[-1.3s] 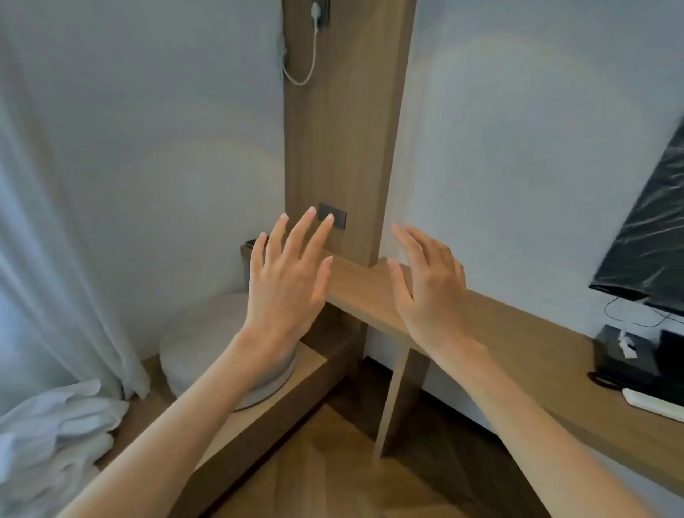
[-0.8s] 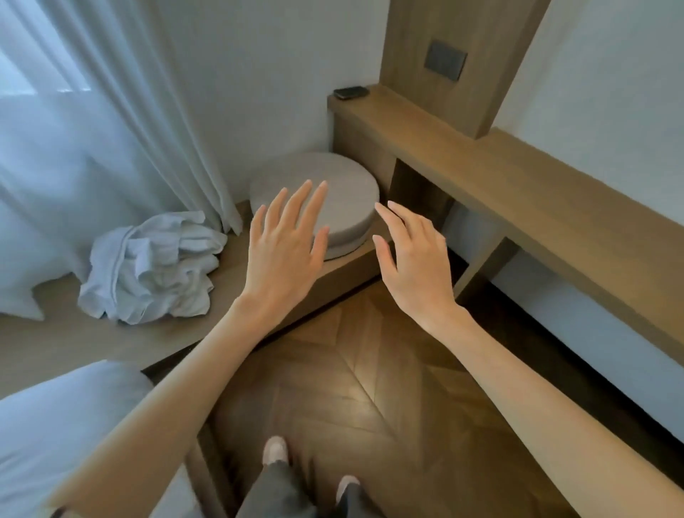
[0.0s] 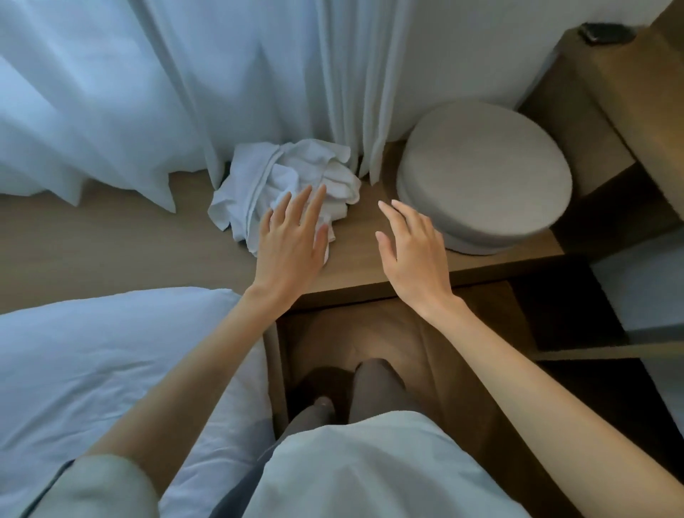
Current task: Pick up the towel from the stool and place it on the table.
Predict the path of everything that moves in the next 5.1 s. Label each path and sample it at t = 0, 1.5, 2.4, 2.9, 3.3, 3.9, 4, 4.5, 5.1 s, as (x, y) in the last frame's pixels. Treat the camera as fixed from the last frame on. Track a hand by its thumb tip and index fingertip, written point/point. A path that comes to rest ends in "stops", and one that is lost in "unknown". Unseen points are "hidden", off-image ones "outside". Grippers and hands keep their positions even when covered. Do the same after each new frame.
white towel: (273, 176) (271, 183) (309, 88) (402, 76) (470, 87) outside outside outside outside
left hand: (323, 222)/(317, 185) (261, 198)/(242, 175) (283, 74)/(270, 40) (373, 29)/outside (452, 32)/outside outside outside outside outside
right hand: (382, 231)/(385, 202) (287, 195)/(293, 170) (336, 75)/(338, 45) (443, 40)/(452, 16) (536, 40)/(548, 18) outside outside outside outside

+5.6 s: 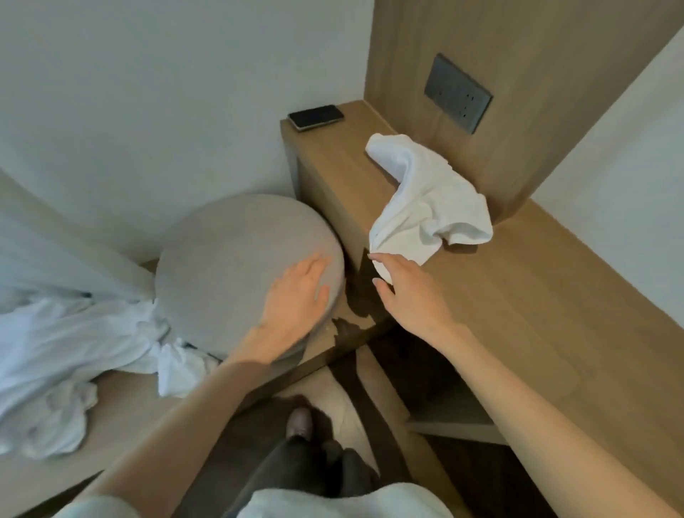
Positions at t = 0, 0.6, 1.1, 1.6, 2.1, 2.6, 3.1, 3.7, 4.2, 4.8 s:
white towel: (171, 352) (171, 352) (171, 352) (171, 352) (123, 342) (48, 338) outside (142, 272) (463, 160) (466, 179)
left hand: (325, 282)/(329, 249) (66, 434)/(62, 398) outside (81, 364)/(71, 332) (67, 360)/(80, 343) outside/(13, 329) outside (32, 246)/(40, 211) (400, 78)/(446, 17) (465, 137)/(479, 119)
right hand: (371, 276)/(369, 251) (147, 384)/(144, 362) (94, 395)/(96, 364) (141, 371)/(136, 340) (159, 357)/(157, 347) (84, 347)/(86, 328) (13, 319)/(11, 289) (99, 273)/(119, 234) (539, 140)/(595, 22) (495, 165)/(516, 132)

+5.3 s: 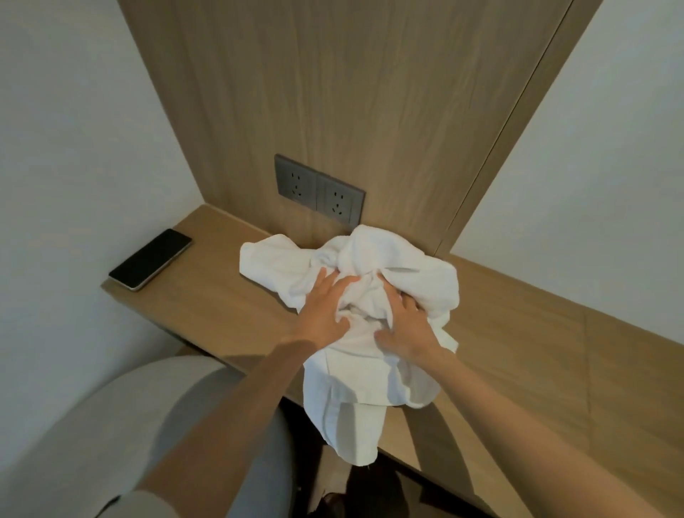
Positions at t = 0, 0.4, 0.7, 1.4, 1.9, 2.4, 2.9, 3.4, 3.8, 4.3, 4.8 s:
white towel: (374, 320) (373, 317) (348, 430) stops
left hand: (345, 316)/(353, 275) (343, 323)/(345, 283) (341, 422)/(341, 377) outside unknown
right hand: (377, 329)/(387, 274) (396, 333)/(398, 293) (410, 435)/(401, 388) outside unknown

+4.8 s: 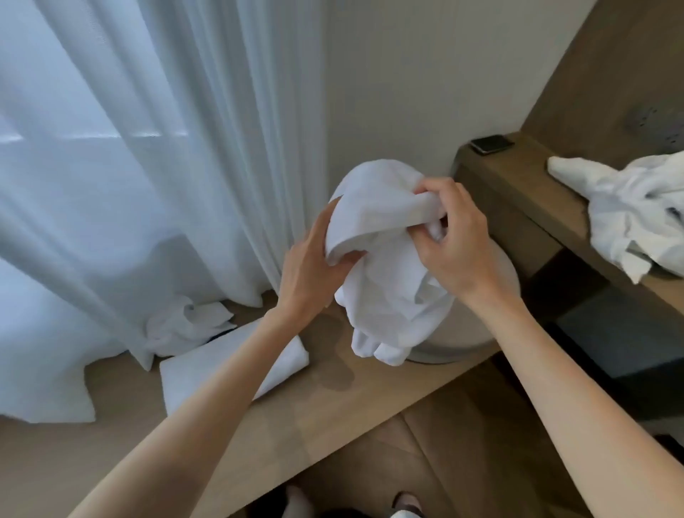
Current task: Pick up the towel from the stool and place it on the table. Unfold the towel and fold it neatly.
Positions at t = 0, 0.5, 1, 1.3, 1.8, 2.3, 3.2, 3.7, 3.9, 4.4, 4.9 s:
white towel: (385, 256) outside outside outside outside outside stops
left hand: (368, 247)/(340, 196) outside outside outside outside outside (571, 270)/(548, 249) (444, 426)/(413, 397) (375, 457)/(341, 429) (184, 429)/(160, 408) (149, 379)/(130, 357)
right hand: (408, 220)/(415, 193) outside outside outside outside outside (603, 267)/(586, 252) (479, 388)/(457, 369) (413, 407)/(391, 384) (244, 369)/(232, 350) (194, 352)/(184, 330)

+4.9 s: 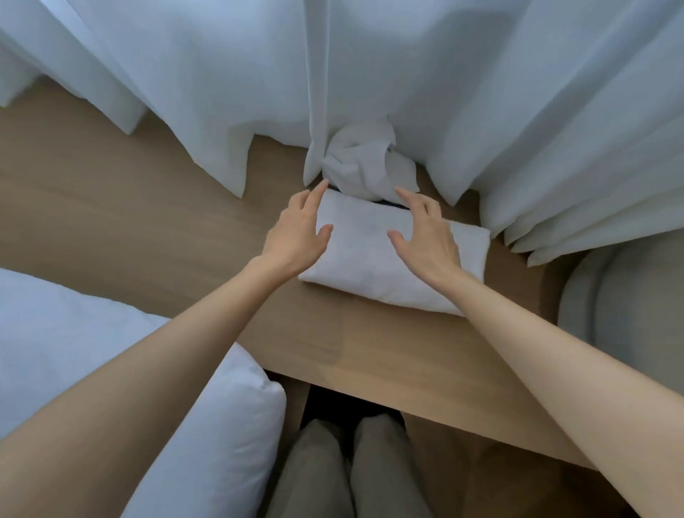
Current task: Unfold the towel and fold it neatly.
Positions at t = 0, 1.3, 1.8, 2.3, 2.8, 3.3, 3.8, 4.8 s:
white hand towel: (367, 162) (408, 127) (572, 288) outside hidden hidden hidden hidden
left hand: (329, 222)/(323, 175) (383, 142)/(383, 103) (544, 312)/(575, 263) outside unknown
right hand: (393, 227)/(399, 186) (444, 149)/(439, 123) (643, 345)/(658, 311) outside unknown

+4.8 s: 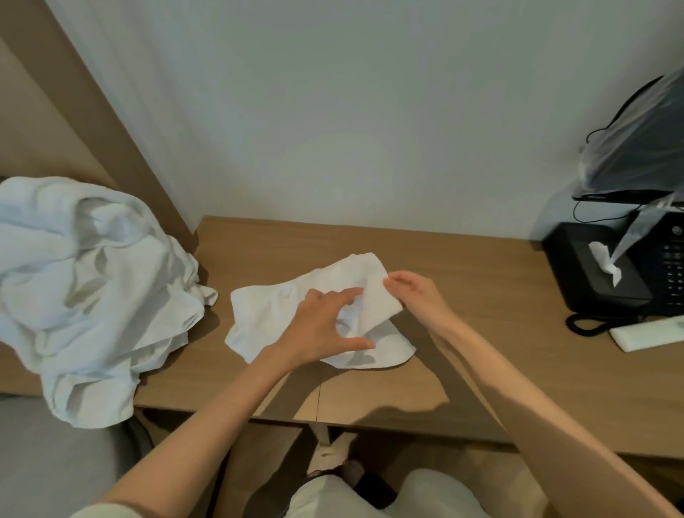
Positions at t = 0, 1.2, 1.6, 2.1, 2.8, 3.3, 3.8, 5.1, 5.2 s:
white hand towel: (321, 310) (353, 228) (368, 279) (379, 288) (439, 316) (397, 335) (373, 322) (371, 313) (370, 312)
left hand: (374, 338)/(362, 288) (267, 148)/(274, 151) (267, 261)/(274, 259) (367, 305)/(364, 284) (371, 321)/(358, 301) (298, 318)/(289, 307) (291, 281)/(285, 264) (288, 249)/(279, 234) (293, 246)/(286, 230)
right hand: (382, 279)/(376, 280) (483, 145)/(469, 166) (481, 279)/(490, 273) (485, 322)/(459, 306) (485, 313)/(473, 294) (414, 288)/(404, 270) (358, 288)/(358, 265) (393, 262)/(410, 246) (389, 262)/(402, 244)

